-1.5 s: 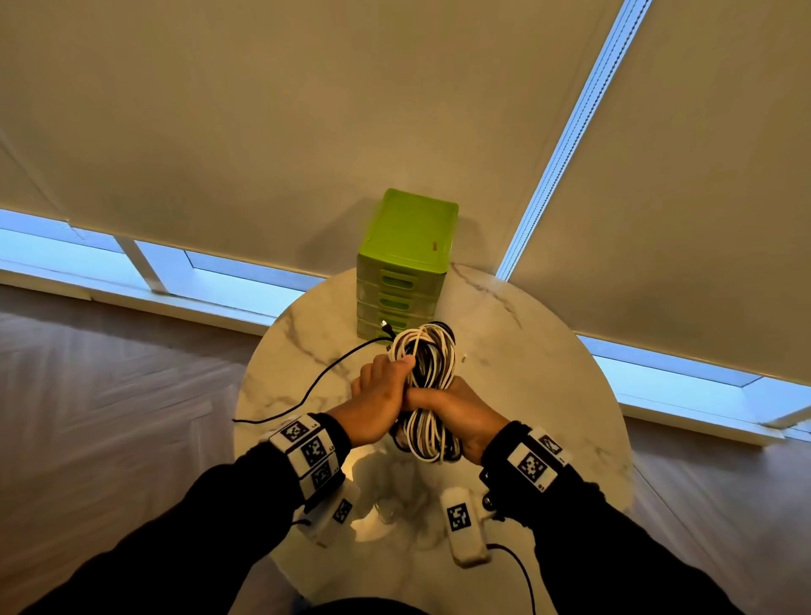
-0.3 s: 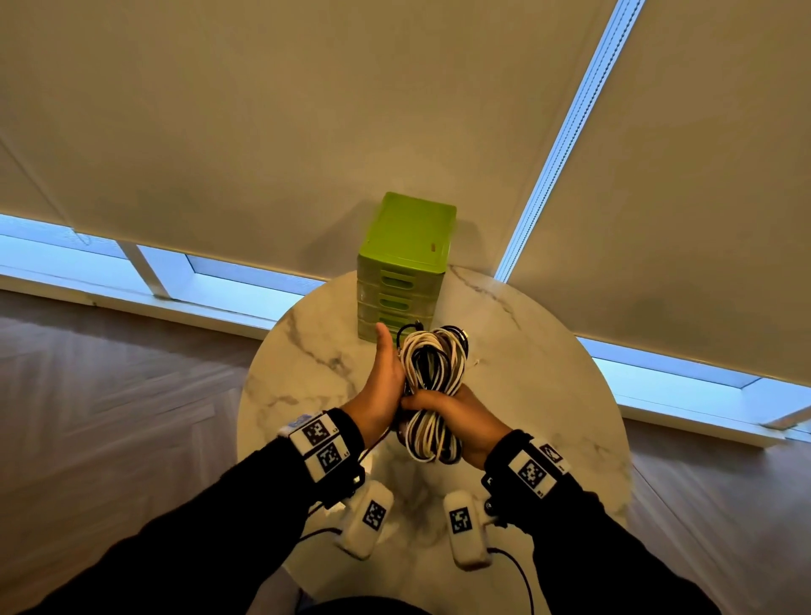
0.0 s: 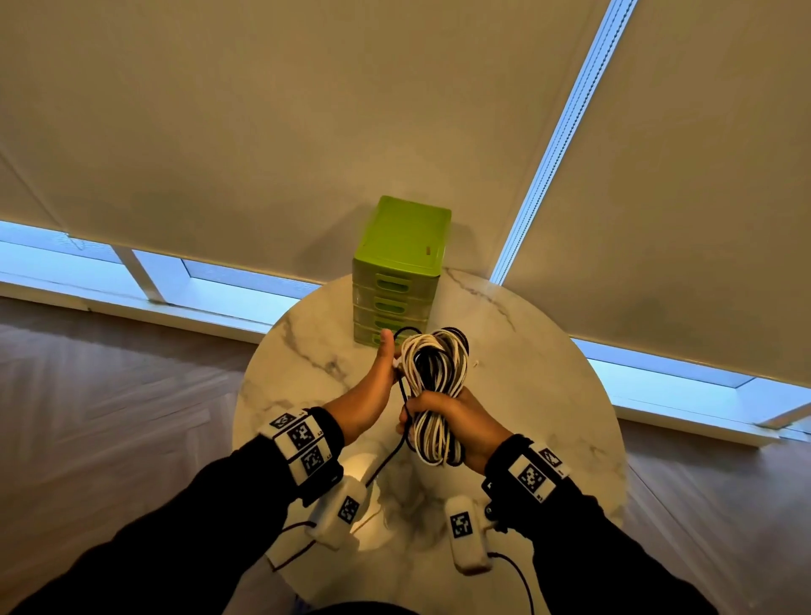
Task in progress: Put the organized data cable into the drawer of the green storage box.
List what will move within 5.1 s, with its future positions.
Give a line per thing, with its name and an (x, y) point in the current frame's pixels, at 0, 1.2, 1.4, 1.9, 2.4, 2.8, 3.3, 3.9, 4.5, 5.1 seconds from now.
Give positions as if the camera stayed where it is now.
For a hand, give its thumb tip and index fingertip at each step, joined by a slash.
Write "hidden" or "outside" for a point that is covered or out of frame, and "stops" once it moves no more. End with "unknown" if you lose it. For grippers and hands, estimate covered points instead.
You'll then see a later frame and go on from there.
coiled bundle of black and white cables: (433, 394) (422, 395) (417, 395) (421, 388) (442, 370) (477, 346) (442, 393) (420, 379) (450, 365) (425, 378)
left hand: (387, 332)/(426, 339) (389, 336)/(385, 354) (389, 327)/(391, 341) (379, 328)/(413, 344) (391, 338)/(409, 348) (405, 406)/(383, 426) (387, 355)/(388, 368) (377, 301)/(416, 322) (396, 389)/(392, 389) (418, 373)/(395, 330)
right hand: (409, 405)/(406, 407) (403, 418)/(396, 392) (397, 415)/(392, 396) (396, 406)/(396, 395) (410, 377)/(410, 368) (445, 343)/(444, 351) (423, 417)/(413, 400) (396, 396)/(398, 365) (419, 361)/(413, 361) (400, 389)/(399, 362)

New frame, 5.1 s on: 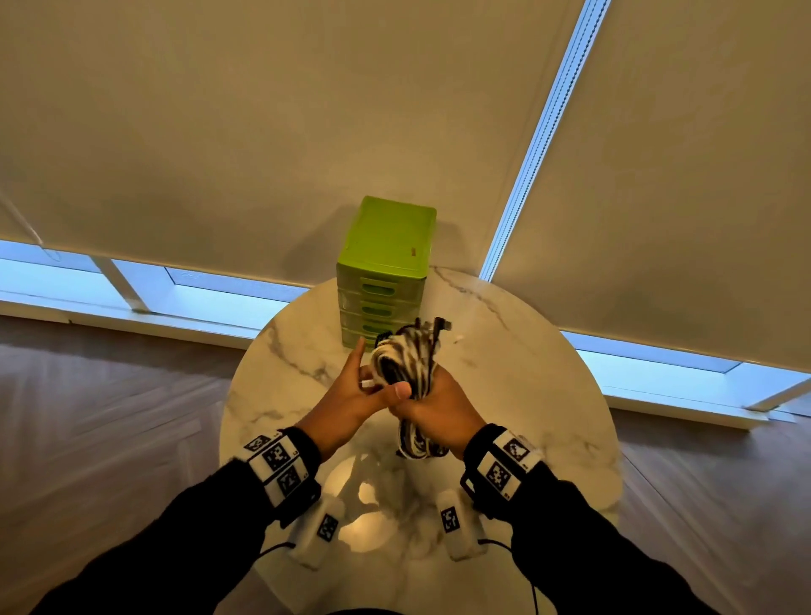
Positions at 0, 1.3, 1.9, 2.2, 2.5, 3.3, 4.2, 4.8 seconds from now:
coiled bundle of black and white cables: (413, 385) (396, 409) (426, 386) (429, 389) (436, 396) (417, 427) (360, 375) (357, 384)
translucent drawer with green handle: (371, 340) (371, 340) (371, 340) (376, 340) (376, 343) (366, 390) (366, 389) (364, 400)
left hand: (405, 383)/(381, 337) (408, 378)/(399, 346) (359, 339)/(372, 344) (376, 340)/(387, 343) (375, 342)/(382, 343) (350, 426)/(366, 434) (326, 411)/(324, 397) (365, 357)/(371, 345)
right hand: (387, 399)/(387, 370) (375, 432)/(364, 409) (406, 395)/(407, 387) (412, 398)/(407, 386) (420, 410)/(415, 391) (395, 445)/(400, 433) (333, 367)/(363, 366) (335, 366)/(366, 376)

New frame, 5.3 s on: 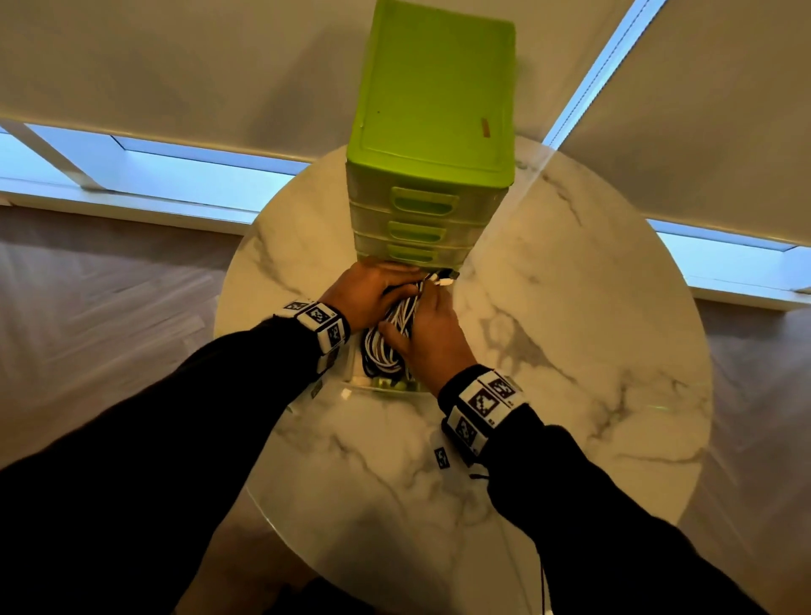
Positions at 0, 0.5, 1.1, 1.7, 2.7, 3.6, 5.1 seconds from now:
coiled bundle of black and white cables: (395, 325) (393, 324) (396, 320) (399, 316) (399, 315) (398, 284) hidden
translucent drawer with green handle: (397, 336) (397, 336) (397, 336) (397, 336) (397, 336) (399, 299) (405, 264)
left hand: (414, 291)/(422, 277) (389, 304)/(407, 284) (395, 303)/(412, 288) (384, 284)/(376, 278) (376, 281)/(380, 265) (370, 249)/(360, 214) (368, 256)/(358, 223)
right hand: (381, 326)/(420, 291) (402, 335)/(390, 312) (374, 421)/(391, 327) (406, 382)/(382, 325) (406, 382)/(383, 319) (417, 337)/(400, 312) (439, 255)/(458, 227)

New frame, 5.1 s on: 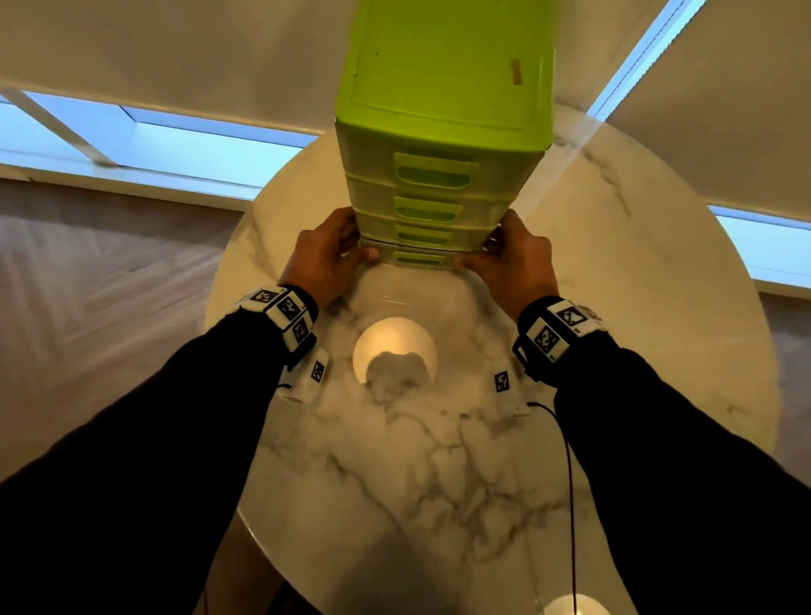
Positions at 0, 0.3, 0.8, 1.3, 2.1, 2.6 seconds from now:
left hand: (375, 251)/(364, 212) (373, 242)/(366, 215) (381, 241)/(368, 224) (402, 247)/(368, 217) (412, 259)/(378, 198) (390, 245)/(368, 200)
right hand: (457, 252)/(481, 218) (460, 253)/(483, 217) (467, 275)/(480, 220) (460, 260)/(484, 224) (430, 266)/(479, 250) (453, 255)/(485, 229)

